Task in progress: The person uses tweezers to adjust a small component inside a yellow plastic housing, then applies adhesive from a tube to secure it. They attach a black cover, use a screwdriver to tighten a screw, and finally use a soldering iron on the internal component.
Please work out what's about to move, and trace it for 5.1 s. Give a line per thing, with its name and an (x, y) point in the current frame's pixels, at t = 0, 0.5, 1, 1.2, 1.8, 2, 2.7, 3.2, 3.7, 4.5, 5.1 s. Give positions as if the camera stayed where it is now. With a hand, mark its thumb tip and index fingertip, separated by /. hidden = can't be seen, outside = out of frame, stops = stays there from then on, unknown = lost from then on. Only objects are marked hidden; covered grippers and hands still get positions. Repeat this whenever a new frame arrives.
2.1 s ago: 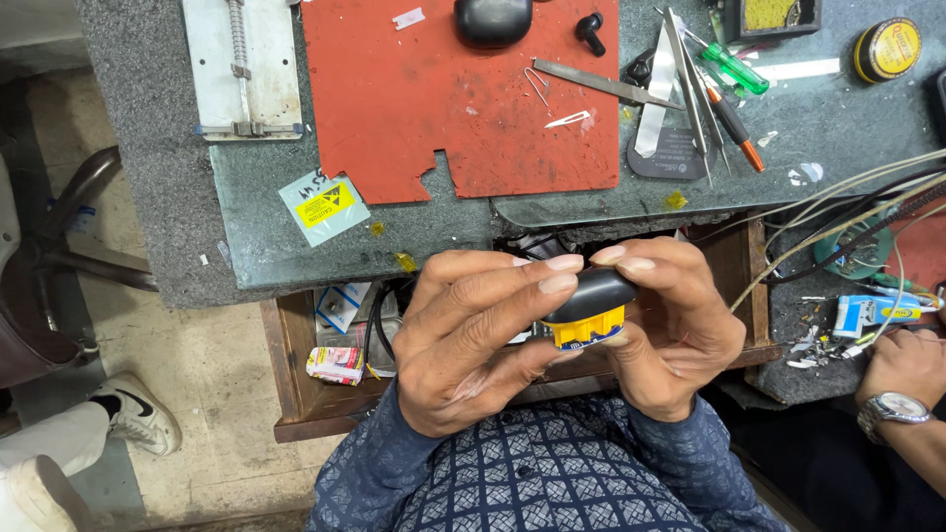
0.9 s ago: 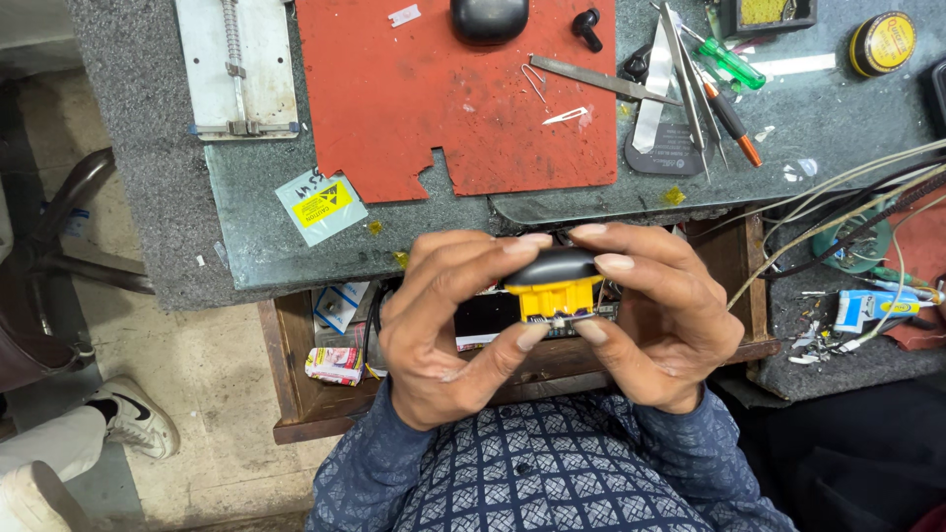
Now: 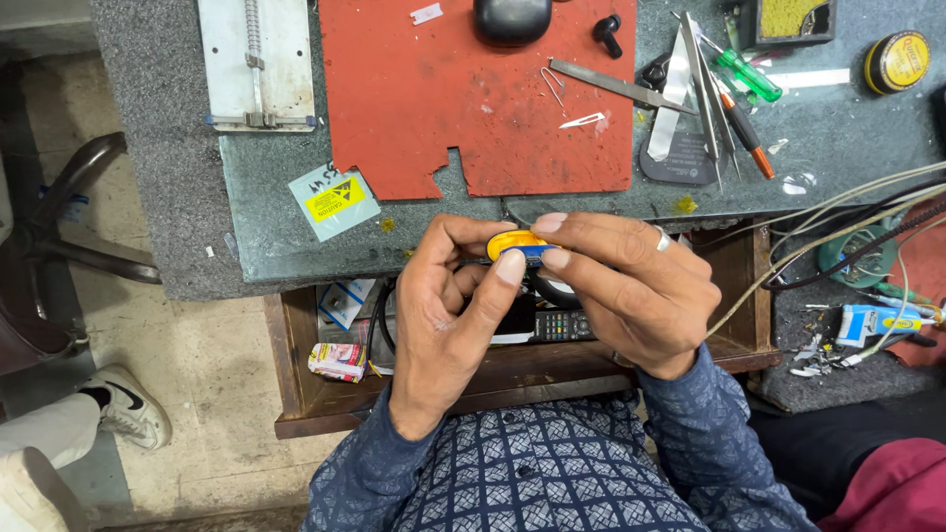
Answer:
yellow earbud case housing with black lid and blue circuit board: (522, 251) (511, 188) (472, 148) (477, 146) (488, 146) (492, 147) (491, 148) stops
orange precision screwdriver with black grip: (742, 129) (742, 129) (742, 129) (742, 129) (742, 129) (736, 127) (652, 94) (635, 43) (626, 44) (624, 44) (633, 70)
left hand: (511, 262)/(508, 234) (501, 219)/(486, 157) (462, 165)/(455, 137) (473, 173)/(462, 141) (488, 173)/(465, 144) (488, 173)/(469, 144) (492, 172)/(470, 150) (487, 169)/(467, 148) stops
right hand: (546, 252)/(555, 242) (543, 193)/(551, 177) (506, 153)/(497, 137) (500, 156)/(496, 138) (764, 66)/(762, 45) (735, 114)/(749, 92) (623, 89)/(708, 20) (603, 33)/outside (596, 36)/outside (591, 35)/outside (597, 60)/(662, 25)

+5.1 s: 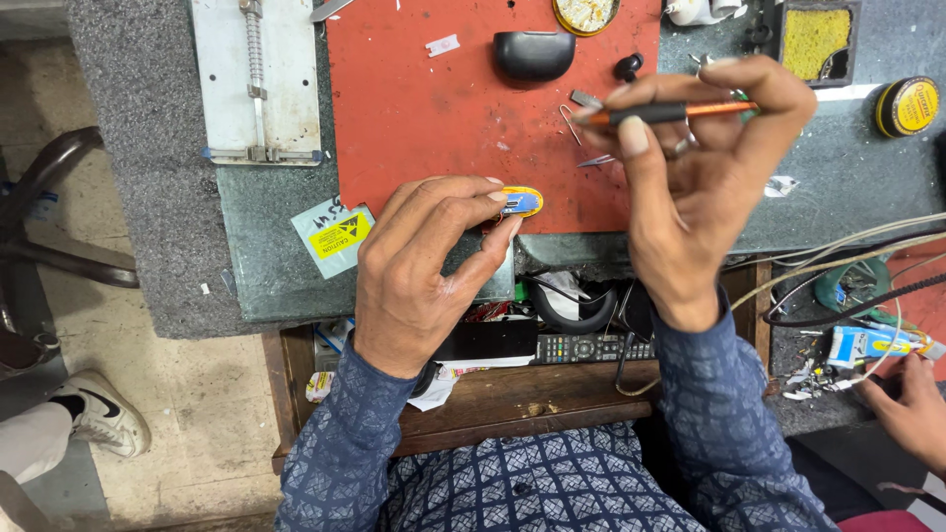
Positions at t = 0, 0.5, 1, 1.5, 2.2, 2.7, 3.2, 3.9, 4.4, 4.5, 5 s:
orange precision screwdriver with black grip: (655, 112) (637, 190) (634, 191) (633, 194) (634, 191) (633, 191) (635, 190) (621, 219) (583, 205) (577, 218) (584, 209)
right hand: (633, 120)/(707, 94) (613, 195)/(685, 168) (610, 198)/(678, 171) (612, 198)/(678, 175) (611, 197)/(680, 170) (608, 193)/(680, 165) (611, 190)/(683, 166) (594, 212)/(669, 195) (586, 207)/(593, 149) (597, 215)/(586, 179) (591, 209)/(588, 166)

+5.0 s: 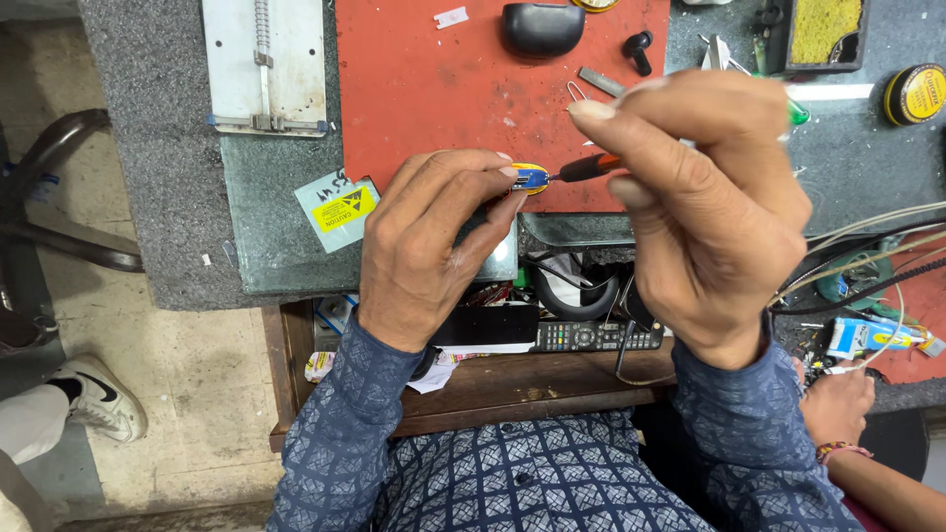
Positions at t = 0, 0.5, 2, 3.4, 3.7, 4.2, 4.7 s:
yellow earbud case housing with black lid and blue circuit board: (519, 180) (521, 181) (523, 181) (510, 171) stops
orange precision screwdriver with black grip: (591, 167) (588, 173) (588, 183) (646, 94) (679, 101) (588, 147) (583, 148)
left hand: (516, 197)/(507, 179) (517, 201)/(508, 179) (520, 201)/(509, 183) (511, 199)/(486, 138) (507, 193)/(481, 137) (511, 195)/(481, 141) (513, 198)/(480, 145)
right hand: (598, 172)/(597, 123) (599, 176)/(599, 136) (595, 188)/(595, 151) (634, 100)/(700, 67) (656, 97)/(740, 72) (576, 153)/(637, 127) (570, 153)/(631, 126)

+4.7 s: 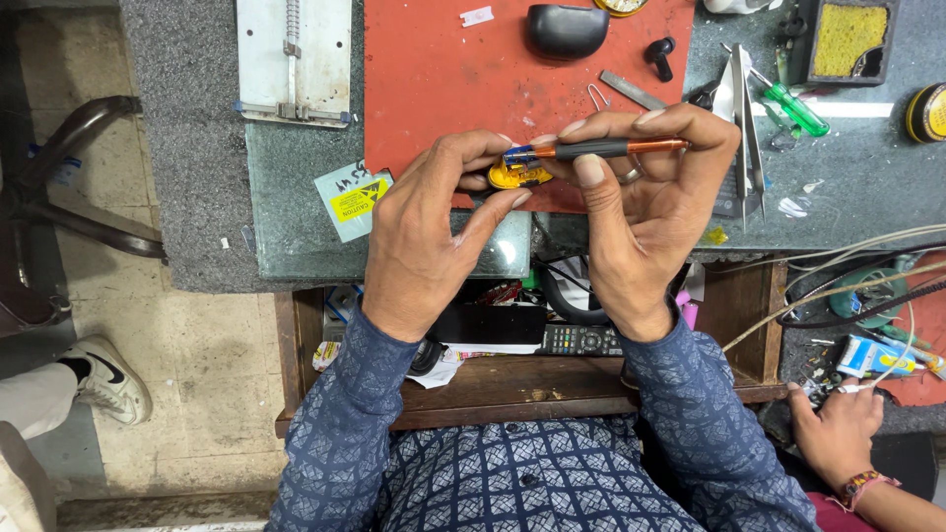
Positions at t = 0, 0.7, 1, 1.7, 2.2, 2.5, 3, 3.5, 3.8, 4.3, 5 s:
orange precision screwdriver with black grip: (597, 149) (596, 153) (594, 153) (593, 154) (593, 155) (593, 155) (594, 153) (592, 156) (544, 137) (517, 132) (491, 141)
left hand: (525, 196)/(496, 143) (525, 199)/(496, 143) (525, 199)/(495, 146) (524, 199)/(494, 145) (522, 199)/(496, 149) (523, 199)/(496, 145) (526, 198)/(500, 143) (521, 197)/(500, 153) (518, 198)/(491, 157) (515, 200)/(484, 159) (515, 200)/(479, 159)

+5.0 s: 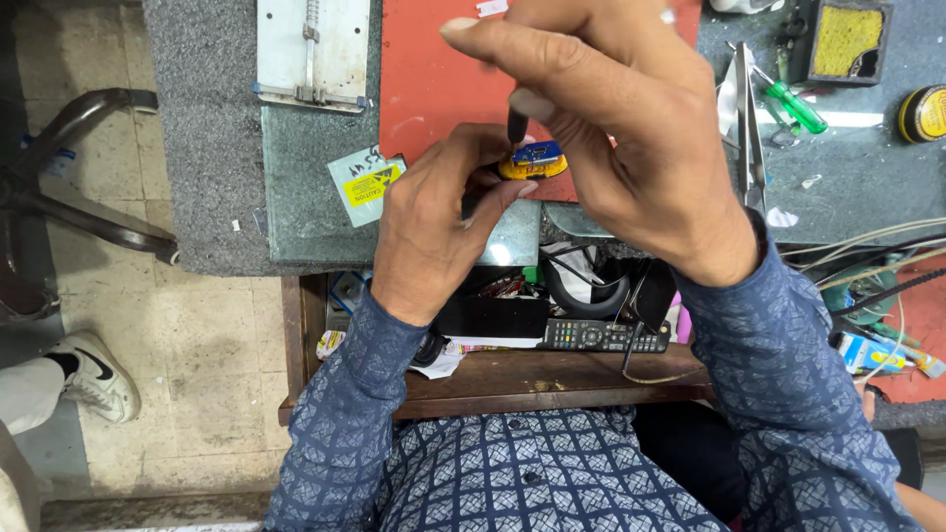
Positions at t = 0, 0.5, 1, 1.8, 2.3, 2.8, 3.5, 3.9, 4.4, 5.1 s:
yellow earbud case housing with black lid and blue circuit board: (534, 161) (533, 162) (529, 164) (540, 173) (560, 198) (574, 250) (562, 260) (568, 259) (576, 252) (579, 263)
orange precision screwdriver with black grip: (519, 115) (524, 120) (654, 121) (783, 123) (764, 126) stops
left hand: (532, 182)/(499, 140) (531, 184)/(498, 139) (532, 187)/(503, 136) (525, 194)/(503, 145) (546, 233)/(503, 147) (562, 285)/(511, 201) (550, 283)/(525, 242) (547, 280)/(528, 240) (565, 298)/(528, 262) (562, 287)/(543, 274)
right hand: (545, 91)/(486, 54) (546, 99)/(496, 56) (515, 120)/(502, 64) (779, 167)/(783, 158) (592, 251)/(630, 169) (594, 279)/(626, 220) (572, 278)/(625, 252) (577, 279)/(625, 265) (582, 275)/(633, 260) (574, 278)/(630, 274)

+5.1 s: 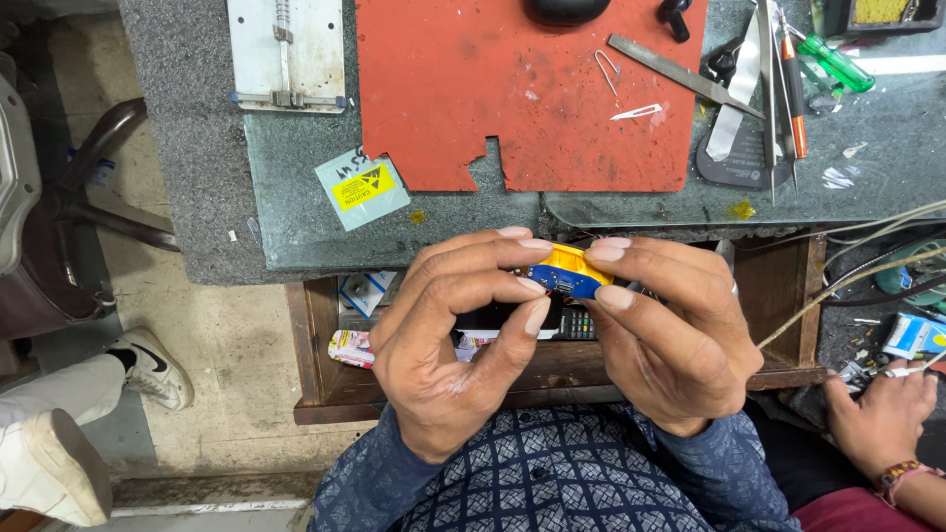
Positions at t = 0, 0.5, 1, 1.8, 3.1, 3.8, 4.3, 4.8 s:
left hand: (547, 297)/(523, 286) (540, 320)/(541, 268) (546, 319)/(548, 280) (540, 302)/(541, 273) (543, 307)/(552, 274) (546, 318)/(557, 287) (545, 323)/(560, 288) (548, 327)/(563, 289)
right hand: (565, 283)/(618, 284) (568, 294)/(629, 297) (566, 293)/(615, 291) (554, 298)/(606, 296) (563, 297)/(581, 276) (566, 311)/(586, 284) stops

